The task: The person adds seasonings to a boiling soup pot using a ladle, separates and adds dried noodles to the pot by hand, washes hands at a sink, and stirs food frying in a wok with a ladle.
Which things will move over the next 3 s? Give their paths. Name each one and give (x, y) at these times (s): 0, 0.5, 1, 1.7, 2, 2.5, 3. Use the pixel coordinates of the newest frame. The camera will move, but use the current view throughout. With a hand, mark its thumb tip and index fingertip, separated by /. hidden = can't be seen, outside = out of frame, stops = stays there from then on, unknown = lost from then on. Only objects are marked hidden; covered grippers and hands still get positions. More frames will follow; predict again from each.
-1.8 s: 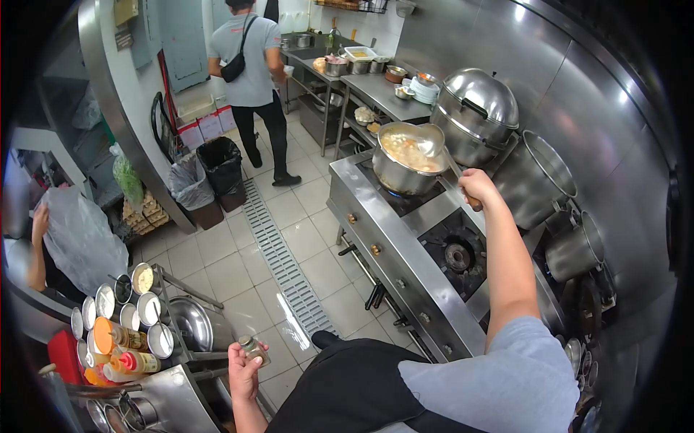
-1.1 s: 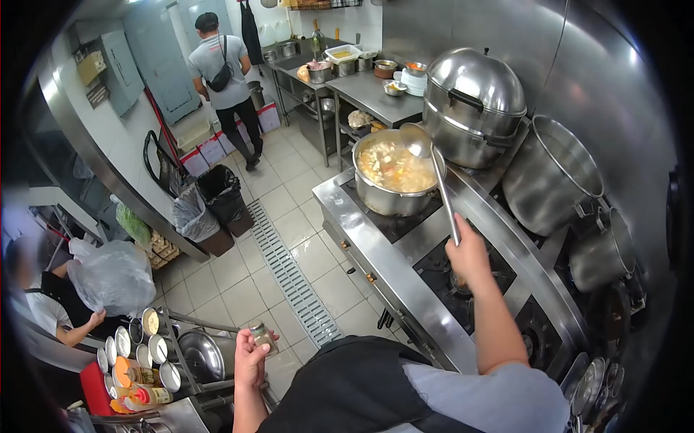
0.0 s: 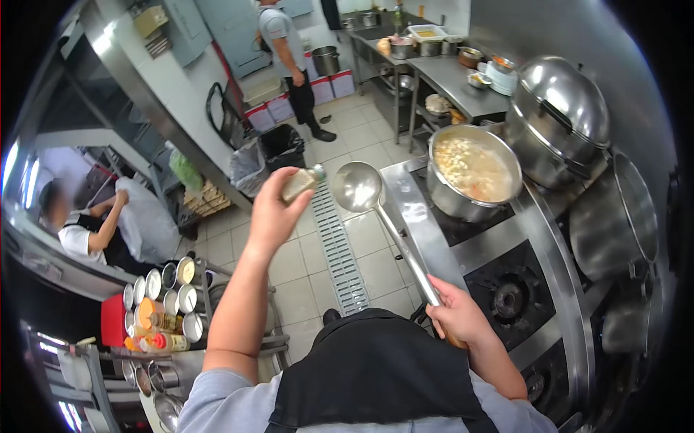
long metal ladle with wooden handle: (399, 242) (366, 264) (367, 276) (364, 278) (362, 277) (365, 278) (368, 278)
small glass seasoning shaker: (301, 182) (316, 228) (307, 233) (315, 233) (327, 241) (324, 238) (321, 231)
left hand: (310, 193)/(298, 173) (319, 234)/(312, 217) (309, 244)/(303, 228) (322, 241)/(311, 228) (325, 245)/(316, 231) (328, 248)/(320, 232) (330, 242)/(320, 228)
right hand: (428, 311)/(424, 278) (406, 323)/(393, 294) (403, 318)/(385, 297) stops

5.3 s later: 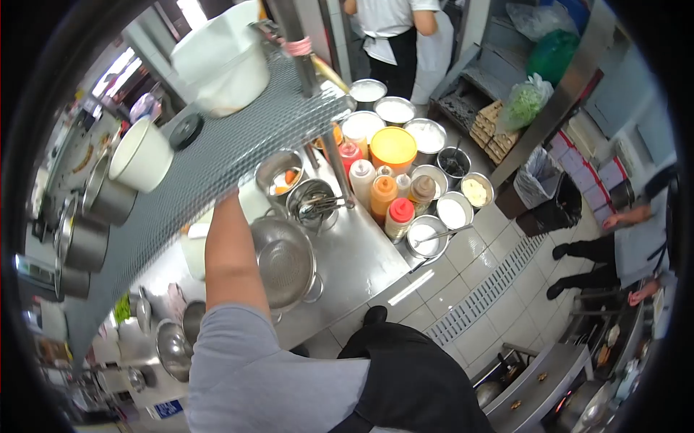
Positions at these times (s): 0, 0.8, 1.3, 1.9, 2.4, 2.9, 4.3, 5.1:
long metal ladle with wooden handle: hidden (578, 429) (577, 430) hidden outside outside hidden hidden
left hand: (237, 168)/(226, 162) (249, 156)/(244, 157) (331, 226)/(328, 228) (405, 218)/(385, 199) (396, 219)/(375, 203) (462, 309)/(477, 291) (338, 351)/(332, 337) (333, 312)/(328, 299)

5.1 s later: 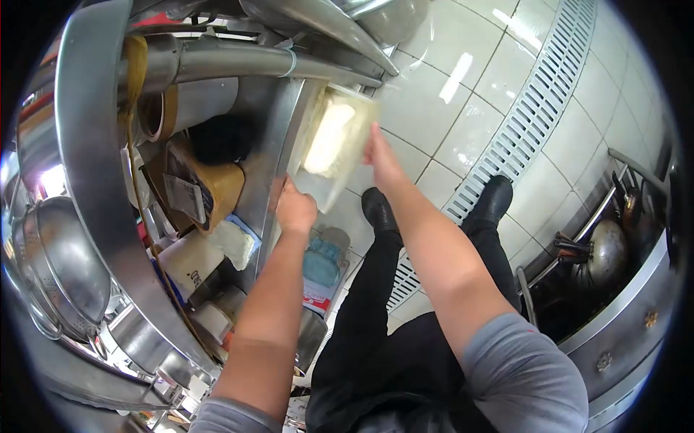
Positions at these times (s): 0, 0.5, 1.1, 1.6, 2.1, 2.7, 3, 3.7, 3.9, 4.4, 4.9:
translucent plastic noodle bin: (332, 143) (352, 150) stops
large bunch of dried noodles: (330, 137) (345, 136) (338, 133) (332, 133) (330, 135) (334, 131) (337, 136) (339, 133) (347, 133) (339, 157) (348, 126)
left hand: (302, 194)/(285, 175) (360, 181)/(344, 157) (324, 164)/(314, 148) (325, 172)/(308, 153) (334, 181)/(325, 164) (319, 172)/(312, 157) (318, 173)/(312, 157) (323, 164)/(325, 162) (316, 154)/(323, 158) (342, 137)/(344, 138) (336, 137)/(332, 121)
right hand: (375, 122)/(359, 137) (409, 173)/(403, 174) (347, 172)/(366, 160) (346, 144)/(350, 131) (352, 124)/(354, 105) (344, 162)/(346, 141) (356, 144)/(352, 135) (331, 146)/(349, 135) (341, 152)/(361, 140) (335, 186)/(347, 159) (355, 140)/(369, 136)

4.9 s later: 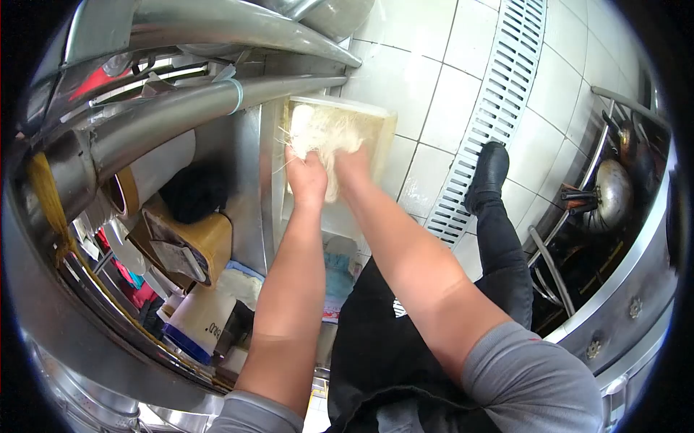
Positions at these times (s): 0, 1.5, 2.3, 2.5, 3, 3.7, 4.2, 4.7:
large bunch of dried noodles: (323, 136) (318, 150) (317, 156) (325, 164) (486, 227) hidden hidden hidden
left hand: (314, 152)/(305, 136) (315, 168)/(318, 162) (314, 172)/(306, 158) (327, 188)/(321, 169) (508, 367)/(514, 258) unknown
right hand: (335, 149)/(348, 139) (325, 151)/(325, 132) (333, 147)/(330, 128) (347, 162)/(339, 140) (572, 282)/(547, 188) unknown

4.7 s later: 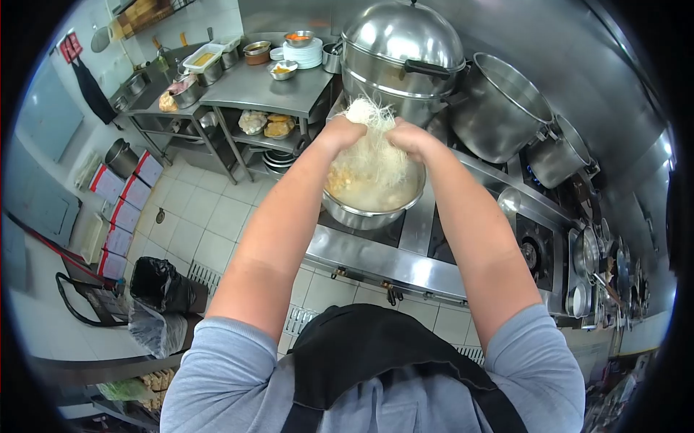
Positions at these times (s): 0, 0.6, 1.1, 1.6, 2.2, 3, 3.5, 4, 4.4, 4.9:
large bunch of dried noodles: (373, 139) (370, 138) (370, 143) (372, 152) (372, 175) hidden hidden hidden hidden hidden
left hand: (362, 130)/(356, 129) (357, 118)/(346, 118) (355, 126)/(351, 126) (353, 125)/(349, 126) (363, 130)/(362, 124) (298, 353)/(292, 347) (379, 414)/(380, 413) (386, 420)/(381, 426) (377, 420)/(366, 418) (373, 419)/(365, 415)
right hand: (387, 139)/(383, 129) (400, 132)/(397, 122) (404, 139)/(406, 130) (389, 150)/(394, 146) (396, 129)/(400, 124) (441, 302)/(430, 299) (379, 373)/(377, 370) (390, 393)/(389, 391) stops

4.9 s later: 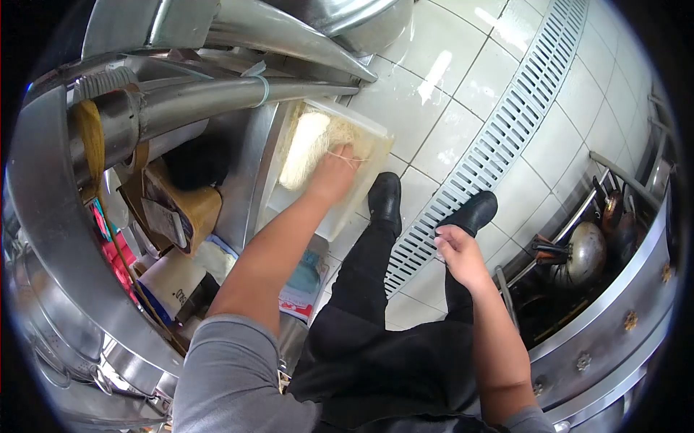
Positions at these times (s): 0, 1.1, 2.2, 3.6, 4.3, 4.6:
small bunch of dried noodles: (338, 145) (291, 177) (311, 173) (319, 176) (319, 151) (315, 142)
left hand: (345, 169)/(359, 153) (294, 191)/(276, 168) (307, 184)/(283, 166) (304, 187)/(297, 167) (322, 188)/(310, 161) (313, 176)/(304, 161)
right hand: (437, 242)/(437, 233) (327, 159)/(333, 147) (344, 147)/(323, 154) (332, 190)/(336, 166) (318, 153)/(322, 140) (319, 151)/(326, 140)

